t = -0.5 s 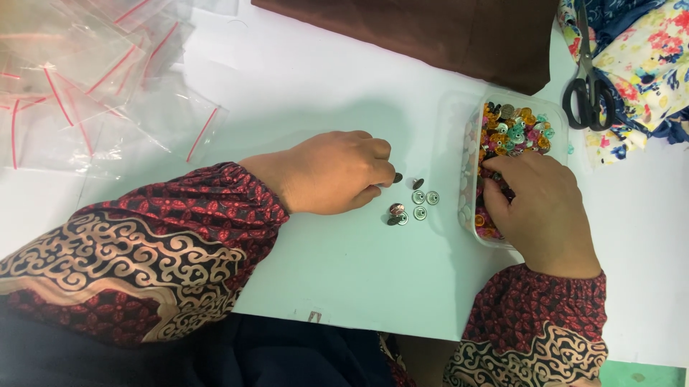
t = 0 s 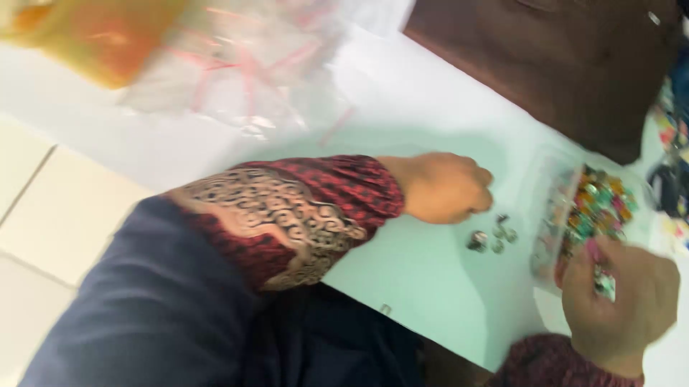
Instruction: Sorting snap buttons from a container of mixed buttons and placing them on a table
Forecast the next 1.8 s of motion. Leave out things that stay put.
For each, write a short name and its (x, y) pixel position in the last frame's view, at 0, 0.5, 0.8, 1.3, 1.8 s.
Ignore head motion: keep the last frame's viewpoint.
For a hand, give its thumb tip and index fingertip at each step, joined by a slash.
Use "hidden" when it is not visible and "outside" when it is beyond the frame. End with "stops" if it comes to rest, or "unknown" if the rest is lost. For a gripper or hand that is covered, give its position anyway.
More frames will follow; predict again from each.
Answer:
black snap button: (463, 183) (490, 178) (506, 176) (470, 174) (431, 172)
small bunch of pink and silver snap buttons: (601, 274) (537, 228) (505, 205) (463, 170) (440, 202)
left hand: (462, 206)/(461, 207) (507, 203)/(502, 204) (482, 180)/(477, 176) (453, 131)/(459, 143) (420, 162)/(424, 163)
right hand: (589, 244)/(597, 244) (522, 236)/(520, 231) (512, 208)/(512, 193) (446, 174)/(470, 142) (505, 180)/(494, 163)

